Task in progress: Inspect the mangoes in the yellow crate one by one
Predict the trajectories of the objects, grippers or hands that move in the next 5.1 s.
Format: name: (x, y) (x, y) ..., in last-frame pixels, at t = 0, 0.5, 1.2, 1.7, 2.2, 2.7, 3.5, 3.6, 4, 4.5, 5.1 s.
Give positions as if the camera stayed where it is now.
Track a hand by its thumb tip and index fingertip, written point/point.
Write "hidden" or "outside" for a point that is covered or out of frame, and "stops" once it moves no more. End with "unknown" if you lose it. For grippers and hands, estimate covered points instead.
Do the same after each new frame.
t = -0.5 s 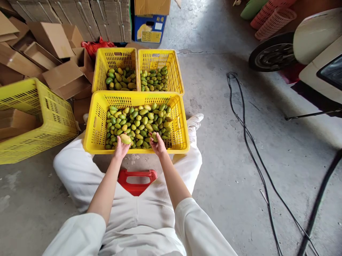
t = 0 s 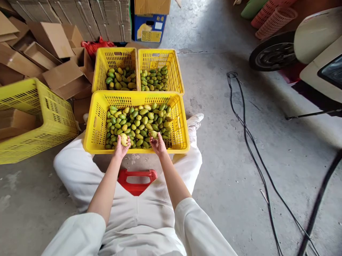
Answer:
left hand: (119, 133)/(124, 134) (121, 132)/(123, 133) (121, 131)/(124, 131) (119, 132)/(123, 134) (119, 135)/(122, 133) (120, 135)/(124, 133) (119, 132)/(123, 133) (119, 133)/(124, 133) (120, 132)/(123, 131) (126, 132)/(124, 136) (121, 131)/(124, 131)

